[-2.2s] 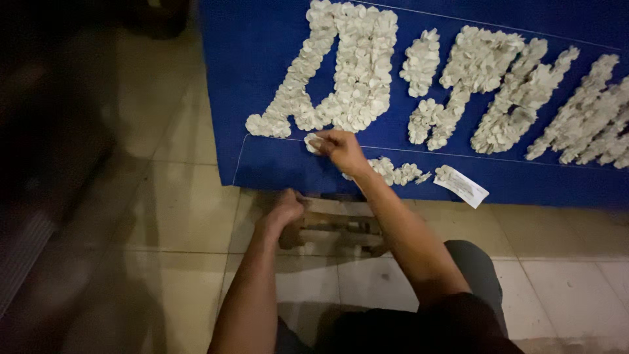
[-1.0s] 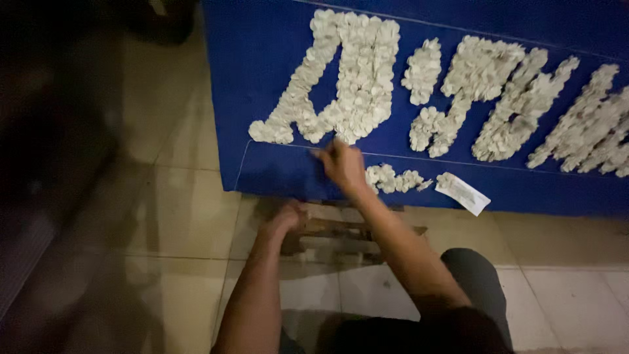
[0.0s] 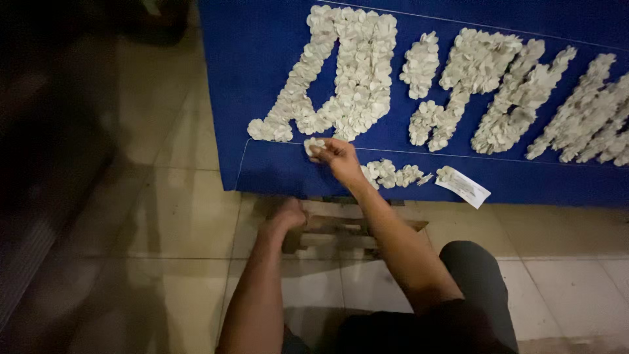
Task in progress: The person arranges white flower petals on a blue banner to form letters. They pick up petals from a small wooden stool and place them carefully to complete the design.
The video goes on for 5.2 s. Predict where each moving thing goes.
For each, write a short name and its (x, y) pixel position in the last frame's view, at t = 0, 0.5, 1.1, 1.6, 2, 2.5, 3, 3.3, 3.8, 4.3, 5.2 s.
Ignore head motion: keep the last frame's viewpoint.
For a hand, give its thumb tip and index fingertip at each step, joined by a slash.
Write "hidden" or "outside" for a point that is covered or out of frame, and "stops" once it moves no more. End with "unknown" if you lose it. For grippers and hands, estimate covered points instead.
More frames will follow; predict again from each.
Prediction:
white flower: (314, 148) (314, 130) (314, 123) (312, 138) (309, 150) (312, 135) (319, 134) (317, 127) hidden hidden hidden
left hand: (307, 216)/(298, 209) (311, 215)/(299, 202) (311, 215)/(302, 195) (296, 212)/(290, 200) (298, 212)/(291, 202) (304, 218)/(291, 204) (302, 218)/(291, 203) (305, 220)/(295, 203) (304, 217)/(292, 200) (302, 212)/(296, 205) (324, 180)/(321, 173)
right hand: (315, 149)/(312, 145) (311, 130)/(311, 130) (314, 120)/(324, 130) (314, 147)/(316, 146) (311, 151)/(313, 153) (311, 134)/(312, 133) (321, 132)/(322, 133) (322, 125)/(319, 126) (340, 148)/(341, 155) (395, 158)/(397, 155) (322, 184)/(319, 178)

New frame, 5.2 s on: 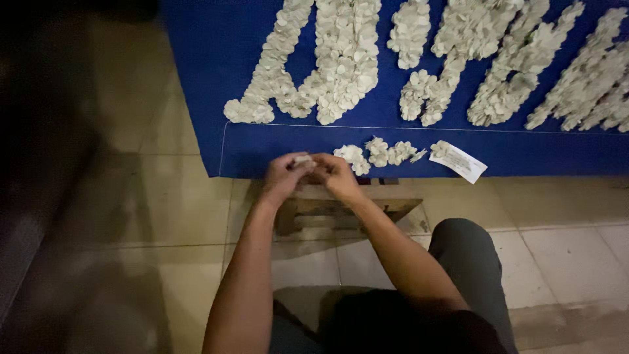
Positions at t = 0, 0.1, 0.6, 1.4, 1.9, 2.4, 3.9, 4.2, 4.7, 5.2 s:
small bunch of white flowers: (302, 161) (290, 158) (276, 159) (297, 168) (310, 161) (291, 159) (293, 164) (280, 166) (286, 164) (286, 163)
white flower: hidden hidden hidden hidden (319, 148) (308, 127) hidden hidden hidden hidden
white flower: hidden hidden hidden hidden hidden hidden (301, 160) (310, 131) (301, 109) (300, 105)
left hand: (311, 163)/(309, 156) (293, 152)/(291, 154) (276, 150)/(280, 146) (294, 162)/(295, 164) (310, 156)/(311, 169) (293, 159)/(295, 167) (292, 156)/(293, 152) (285, 153)/(286, 148) stops
right hand: (310, 168)/(307, 161) (305, 156)/(301, 149) (300, 119)/(298, 127) (372, 146)/(368, 136) (321, 148)/(318, 150) (311, 126)/(309, 124) (306, 154)/(302, 156) (313, 133)/(309, 130) (302, 107)/(302, 108) (296, 104)/(301, 130)

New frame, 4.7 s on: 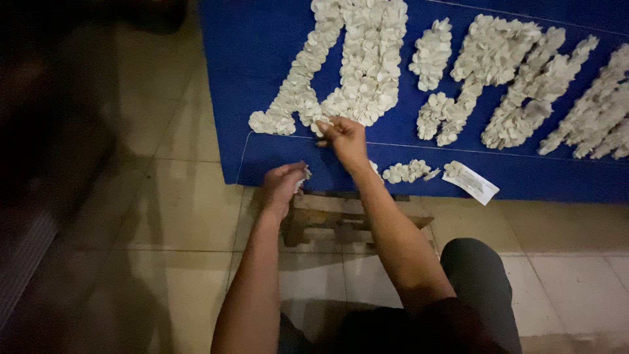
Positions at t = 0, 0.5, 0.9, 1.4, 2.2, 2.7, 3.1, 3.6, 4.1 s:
white flower: hidden hidden (309, 166) (321, 152) (309, 139) (319, 130) hidden hidden hidden
white flower: hidden (375, 183) (375, 183) (375, 183) (375, 183) (375, 183) (375, 183) (375, 180) (323, 156)
left hand: (303, 170)/(306, 164) (300, 170)/(305, 161) (303, 172)/(296, 148) (299, 165)/(298, 156) (303, 169)/(303, 163) (309, 176)/(307, 170) (316, 181)/(311, 181) (306, 181)/(304, 184) (308, 180)/(308, 185)
right hand: (321, 125)/(321, 125) (317, 122)/(319, 146) (324, 154)/(312, 160) (341, 147)/(327, 150) (310, 138)/(312, 142) (322, 129)/(322, 128) (318, 183)/(312, 177) (376, 181)/(381, 180) (325, 156)/(324, 151)

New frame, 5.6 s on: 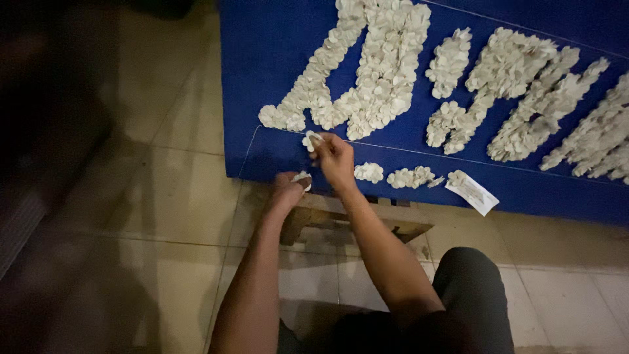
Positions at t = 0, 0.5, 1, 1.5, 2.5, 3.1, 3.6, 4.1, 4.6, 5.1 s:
small bunch of white flowers: (302, 180) (302, 179) (298, 178) (295, 180) (293, 182) (294, 183) (291, 180) (287, 185) (283, 186) (306, 188)
white flower: (313, 142) (324, 122) (322, 116) (320, 111) (333, 118) stops
left hand: (309, 179)/(300, 179) (309, 177)/(305, 181) (306, 177)/(301, 182) (304, 177)/(301, 180) (299, 183)/(294, 183) (301, 184)/(298, 189) (300, 181)/(296, 183) (293, 186)/(290, 186) (291, 185)/(286, 190) (316, 186)/(307, 192)
right hand: (316, 137)/(315, 134) (322, 117)/(322, 121) (322, 113)/(328, 127) (317, 105)/(328, 122) (329, 119)/(330, 133) (334, 126)/(344, 142) (328, 184)/(335, 193) (349, 120)/(359, 139) (336, 180)/(346, 189) (425, 235)/(430, 233)

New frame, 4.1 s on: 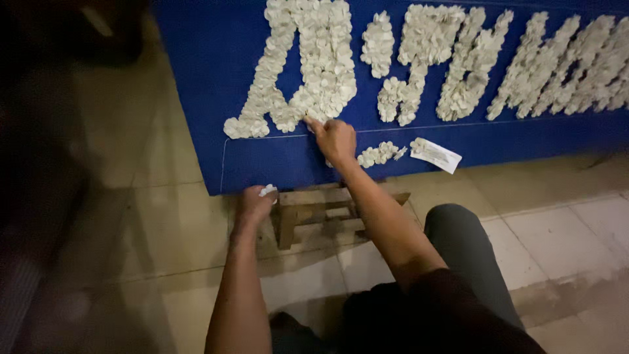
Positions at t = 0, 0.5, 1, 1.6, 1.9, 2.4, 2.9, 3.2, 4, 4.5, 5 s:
small bunch of white flowers: (268, 193) (265, 194) (286, 191) (341, 210) (347, 221) (350, 232) (342, 232) (338, 261) (368, 227) (358, 206) (340, 177)
cluster of white flowers: (377, 44) (377, 44) (377, 44) (377, 44) (377, 44) (377, 44) (377, 44) (377, 44) (377, 44) (377, 44) (374, 57)
left hand: (274, 192)/(272, 193) (272, 191)/(269, 198) (295, 187)/(289, 195) (347, 213)/(337, 214) (356, 222)/(343, 222) (361, 234)/(356, 227) (347, 239)/(340, 241) (349, 267)/(338, 265) (378, 228)/(367, 236) (369, 196)/(361, 211) (341, 160)/(344, 167)
right hand: (308, 119)/(323, 134) (312, 177)/(324, 183) (409, 209)/(414, 207) (422, 214)/(415, 207) (423, 215)/(419, 206) (426, 218)/(420, 209) (429, 266)/(414, 248) (418, 264)/(409, 249) (417, 250)/(413, 239) (413, 105)/(409, 105) (367, 69)/(370, 70)

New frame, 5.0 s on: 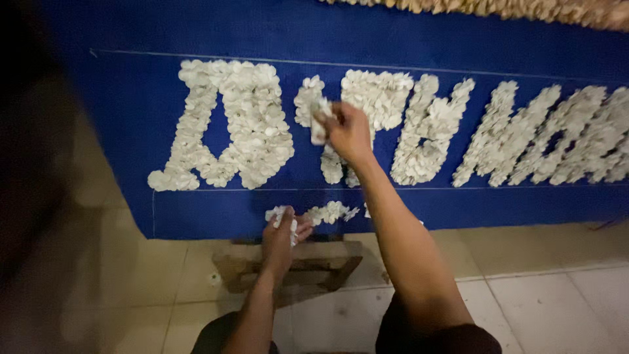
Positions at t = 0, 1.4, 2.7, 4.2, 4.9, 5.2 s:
small bunch of white flowers: (287, 225) (314, 98) (298, 246) (280, 249) (289, 250) (292, 253)
cluster of white flowers: (314, 108) (345, 114) (321, 78) hidden hidden hidden
white flower: (294, 220) (294, 220) (294, 220) (294, 185) (321, 86) (324, 80)
left hand: (289, 208)/(296, 213) (317, 95)/(306, 93) (305, 237)/(305, 240) (281, 234)/(282, 234) (291, 233)/(295, 233) (294, 238)/(295, 237)
right hand: (318, 115)/(324, 115) (346, 115)/(342, 109) (323, 80)/(321, 84) (294, 180)/(291, 177) (325, 85)/(321, 84) (327, 78)/(322, 77)

